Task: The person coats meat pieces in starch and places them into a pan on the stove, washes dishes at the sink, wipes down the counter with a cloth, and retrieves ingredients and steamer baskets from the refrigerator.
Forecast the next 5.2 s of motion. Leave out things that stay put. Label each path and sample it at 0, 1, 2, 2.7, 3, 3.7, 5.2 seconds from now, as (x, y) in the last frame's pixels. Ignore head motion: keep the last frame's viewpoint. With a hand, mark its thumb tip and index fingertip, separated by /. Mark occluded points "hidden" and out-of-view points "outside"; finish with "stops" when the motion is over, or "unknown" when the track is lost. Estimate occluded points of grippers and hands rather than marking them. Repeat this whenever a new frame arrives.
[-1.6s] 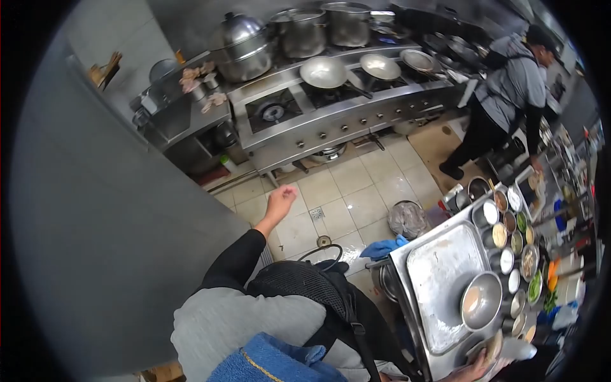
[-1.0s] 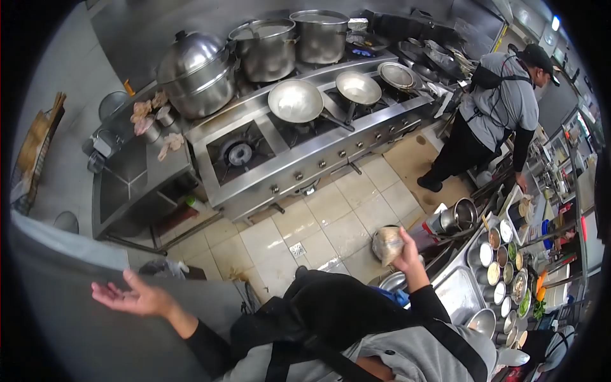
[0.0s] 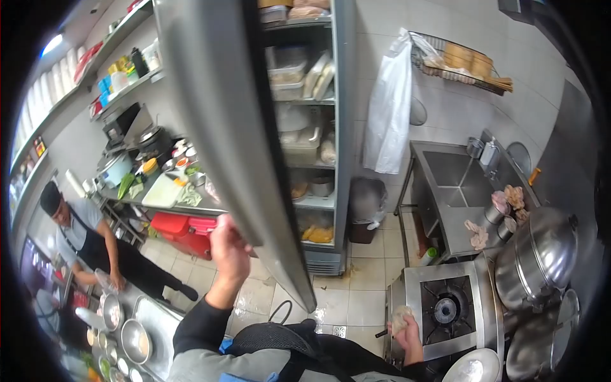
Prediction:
small plastic-wrapped food packet: (400, 320) hidden (325, 148) hidden hidden hidden hidden
gray refrigerator door: (229, 143) (176, 199) (158, 216) (284, 174) (232, 138) stops
large rectangular metal tray: (158, 334) (158, 334) (158, 334) (165, 350) (185, 356) (226, 333) (447, 178)
steel mixing bowl with marinade residue: (136, 341) (136, 341) (136, 341) (136, 341) (155, 352) (211, 303) (456, 152)
left hand: (219, 220)/(234, 222) (138, 288)/(120, 281) (188, 304)/(195, 299) (197, 369)/(201, 373) outside (215, 379)/(210, 367) (415, 167)/(418, 175)
right hand: (405, 317)/(398, 313) (289, 210)/(287, 209) (298, 297)/(294, 274) (334, 213)/(353, 192) (324, 239)/(328, 232) (254, 281)/(265, 283) (463, 304)/(455, 306)

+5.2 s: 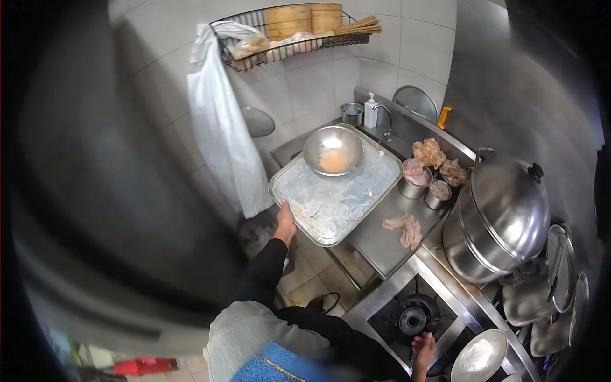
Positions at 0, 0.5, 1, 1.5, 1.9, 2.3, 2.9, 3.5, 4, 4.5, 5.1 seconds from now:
large rectangular metal tray: (335, 186) (344, 175) (347, 170) (345, 181) (347, 195) (347, 195) (347, 195) (347, 195) hidden hidden hidden
steel mixing bowl with marinade residue: (332, 151) (347, 142) (356, 143) (356, 155) (356, 151) (357, 151) (354, 162) (356, 172) hidden hidden hidden
left hand: (284, 200)/(294, 202) (302, 176)/(308, 182) (316, 162)/(318, 169) (322, 176)/(321, 184) (359, 159)/(353, 158) (380, 128)/(381, 133) (354, 178)/(354, 175) (347, 185)/(348, 181) (389, 215)/(396, 206) (434, 367)/(436, 367) outside
right hand: (432, 334)/(424, 335) (429, 335)/(421, 334) (436, 304)/(431, 304) (417, 276)/(413, 281) (405, 286)/(401, 290) (388, 293)/(383, 297) (350, 321)/(346, 325) (318, 348)/(313, 352) outside outside outside

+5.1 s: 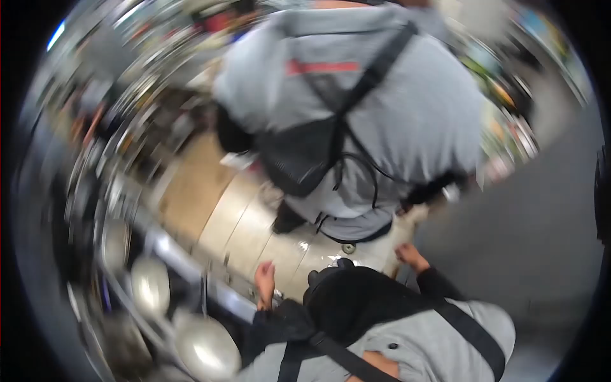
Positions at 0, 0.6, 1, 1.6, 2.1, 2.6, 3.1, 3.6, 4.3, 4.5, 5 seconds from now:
light green wiping cloth: hidden hidden (489, 139) (487, 127) (488, 144) (404, 95) (380, 81) (322, 105) (314, 107) (332, 126) (390, 100)
left hand: (273, 267)/(272, 263) (266, 266)/(267, 272) (277, 272)/(276, 271) (327, 252)/(322, 254) (354, 227)/(351, 229) (329, 240)/(326, 240) (376, 279)/(376, 281) (369, 248)/(365, 251) (350, 260)/(347, 261) (340, 287)/(341, 288) (321, 294)/(324, 294)
right hand: (398, 248)/(396, 252) (399, 291)/(399, 291) (420, 237)/(430, 230) (483, 133)/(485, 129) (490, 142)/(492, 146) (405, 96)/(405, 96) (385, 80)/(381, 73) (315, 105)/(309, 103) (308, 130)/(304, 131) (353, 150)/(351, 149) (386, 82)/(382, 75)

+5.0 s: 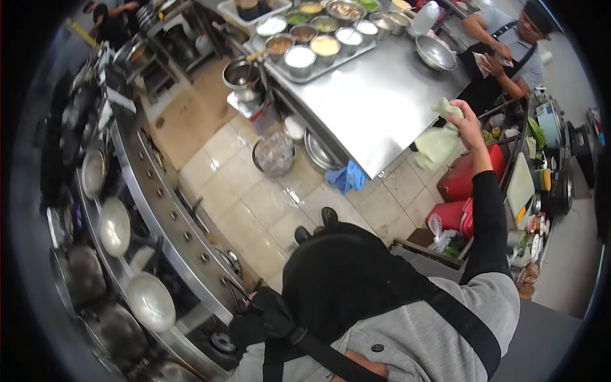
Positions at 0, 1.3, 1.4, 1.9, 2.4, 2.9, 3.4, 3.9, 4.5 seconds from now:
gray refrigerator door: (535, 339) (535, 339) (535, 339) (453, 369) (473, 374) stops
light green wiping cloth: (437, 139) (370, 92) stops
clear plastic bag of raw meat: (496, 264) (496, 264) (496, 264) (496, 264) (496, 264) (496, 264) (493, 236) (412, 269) (278, 373)
left hand: (264, 293)/(267, 293) (236, 138)/(233, 142) (246, 137)/(242, 140) (290, 140)/(285, 142) (284, 157)/(280, 158) (280, 187)/(276, 190) (430, 150)/(431, 151) (429, 264)/(443, 264) outside
right hand: (446, 119)/(447, 106) (403, 198)/(416, 199) (408, 264)/(412, 277) outside (473, 276)/(469, 275) (498, 253)/(499, 264) (512, 246)/(508, 246) (413, 309)/(426, 273) outside

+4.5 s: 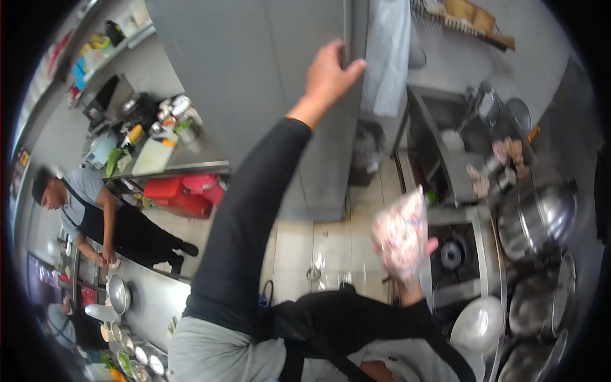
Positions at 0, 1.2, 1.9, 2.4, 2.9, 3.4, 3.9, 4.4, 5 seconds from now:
gray refrigerator door: (263, 86) (109, 122) (122, 66) stops
clear plastic bag of raw meat: (401, 235) (317, 237) (184, 316) (189, 335) hidden hidden hidden hidden hidden
bamboo steamer stack with buns: hidden outside outside outside outside outside outside outside (410, 40)
left hand: (361, 63)/(338, 47) (103, 230)/(105, 222) (170, 328)/(180, 310) (179, 337)/(177, 337) (163, 317)/(149, 311) (200, 18)/(224, 19) outside outside (376, 54)/(408, 73)
right hand: (440, 242)/(396, 219) (335, 249)/(318, 239) (209, 327)/(183, 316) (264, 286)/(260, 281) (318, 219)/(317, 208) outside outside unknown

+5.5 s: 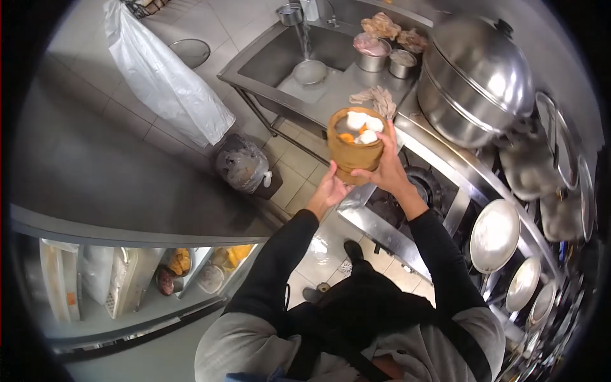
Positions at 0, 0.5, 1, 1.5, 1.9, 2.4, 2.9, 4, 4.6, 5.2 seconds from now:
bamboo steamer stack with buns: (356, 143) (361, 101) (302, 208) hidden hidden hidden hidden hidden hidden hidden
left hand: (332, 161)/(351, 157) (324, 214)/(327, 211) (274, 330)/(273, 333) (248, 332)/(254, 331) (229, 327)/(234, 325) (221, 331)/(225, 330) (216, 335)/(216, 333) unknown
right hand: (355, 173)/(379, 131) (358, 122)/(372, 96) (85, 138)/(71, 59) unknown

